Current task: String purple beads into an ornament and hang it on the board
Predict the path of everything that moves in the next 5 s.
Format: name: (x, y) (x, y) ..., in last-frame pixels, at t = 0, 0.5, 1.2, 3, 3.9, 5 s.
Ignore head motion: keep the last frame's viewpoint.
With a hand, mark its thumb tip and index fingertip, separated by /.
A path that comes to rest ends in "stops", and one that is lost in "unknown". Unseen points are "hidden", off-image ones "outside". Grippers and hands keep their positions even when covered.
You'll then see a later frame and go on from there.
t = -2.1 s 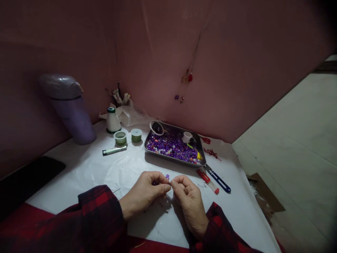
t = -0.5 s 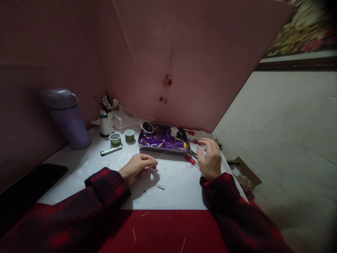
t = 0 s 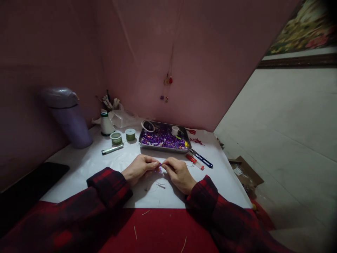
left hand: (162, 163)/(161, 169) (155, 155)/(152, 162) (148, 162)/(144, 166) (143, 171)/(137, 174) (142, 168)/(138, 173) (147, 166)/(138, 170)
right hand: (164, 165)/(162, 170) (165, 166)/(163, 171) (168, 164)/(168, 168) (167, 177)/(163, 178) (169, 180)/(167, 184) (168, 171)/(167, 173)

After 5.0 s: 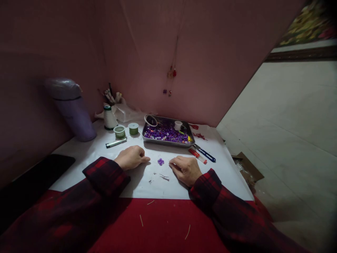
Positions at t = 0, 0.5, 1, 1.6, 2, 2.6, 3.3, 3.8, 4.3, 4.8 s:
purple bead ornament on clear string: (161, 162) (159, 161) (158, 158) (157, 156) (156, 156) (156, 156) (159, 153) (159, 163) stops
left hand: (150, 159)/(141, 163) (148, 158)/(141, 162) (146, 159)/(141, 162) (147, 159)/(142, 162) (147, 159)/(142, 162) (147, 159)/(142, 162) (146, 152)/(141, 157) (146, 168)/(140, 165) (154, 150)/(148, 156) (158, 153)/(158, 154)
right hand: (171, 164)/(171, 165) (184, 159)/(188, 165) (225, 138)/(229, 148) (185, 149)/(184, 151) (170, 150)/(168, 148) (197, 143)/(200, 148) (205, 137)/(206, 148) (180, 161)/(179, 159) (175, 165)/(175, 169) (174, 163)/(174, 165)

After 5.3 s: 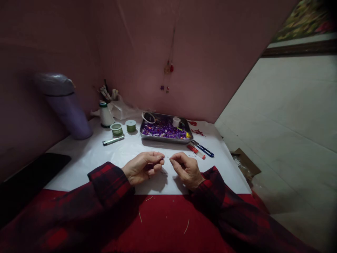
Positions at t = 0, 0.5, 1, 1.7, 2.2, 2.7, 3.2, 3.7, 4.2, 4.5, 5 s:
left hand: (164, 159)/(164, 158) (166, 160)/(164, 161) (166, 158)/(165, 160) (167, 162)/(164, 159) (168, 161)/(164, 160) (170, 162)/(164, 164) (168, 159)/(164, 164) (169, 157)/(161, 163) (151, 140)/(153, 147) (156, 149)/(155, 149) (155, 138)/(154, 145)

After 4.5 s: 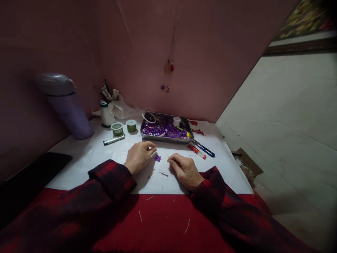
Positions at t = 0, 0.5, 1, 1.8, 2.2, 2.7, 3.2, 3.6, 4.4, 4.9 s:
left hand: (156, 149)/(156, 148) (155, 138)/(154, 144) (160, 144)/(162, 149) (160, 145)/(160, 151) (152, 140)/(151, 148) (162, 151)/(164, 151) (166, 153)/(165, 156) (166, 154)/(162, 159) stops
right hand: (170, 161)/(169, 165) (169, 162)/(168, 166) (173, 157)/(167, 158) (175, 154)/(176, 154) (170, 160)/(170, 163) (175, 166)/(175, 169) (174, 165)/(174, 169) (174, 165)/(174, 168) (174, 166)/(174, 169) (173, 168)/(172, 171)

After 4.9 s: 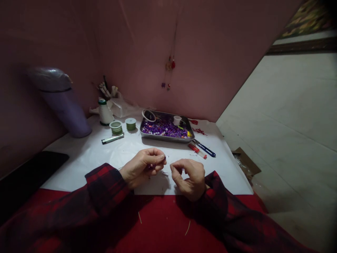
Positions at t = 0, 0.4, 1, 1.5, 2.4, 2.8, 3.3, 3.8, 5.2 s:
purple bead: (164, 159) (164, 158) (164, 159) (164, 159) (166, 163) (166, 165) (174, 166) (182, 168) hidden
left hand: (168, 157)/(164, 160) (166, 156)/(164, 161) (168, 158)/(165, 161) (167, 159)/(163, 160) (169, 159)/(164, 161) (170, 159)/(162, 162) (156, 140)/(151, 146) (165, 150)/(161, 154) (158, 151)/(157, 150)
right hand: (174, 168)/(173, 172) (174, 167)/(174, 171) (174, 167)/(173, 172) (175, 167)/(174, 172) (172, 169)/(172, 172) (171, 169)/(170, 173) (181, 159)/(175, 159) (195, 150)/(189, 148) (172, 161)/(172, 165)

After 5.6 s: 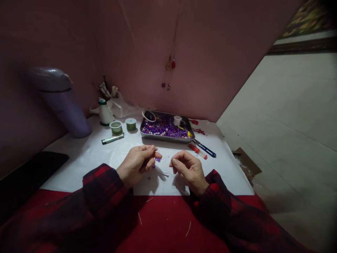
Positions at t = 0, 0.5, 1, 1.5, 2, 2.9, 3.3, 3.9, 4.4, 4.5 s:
left hand: (157, 147)/(157, 152) (163, 149)/(159, 153) (162, 149)/(158, 151) (167, 155)/(164, 158) (166, 158)/(165, 159) (169, 161)/(169, 161) (170, 161)/(168, 161) (170, 161)/(166, 164) stops
right hand: (173, 160)/(173, 164) (176, 158)/(176, 161) (178, 158)/(177, 160) (176, 159)/(176, 162) (169, 164)/(172, 170) (168, 165)/(171, 171) (167, 166)/(171, 171) (167, 166)/(171, 172) (165, 167)/(171, 163) (165, 167)/(170, 162)

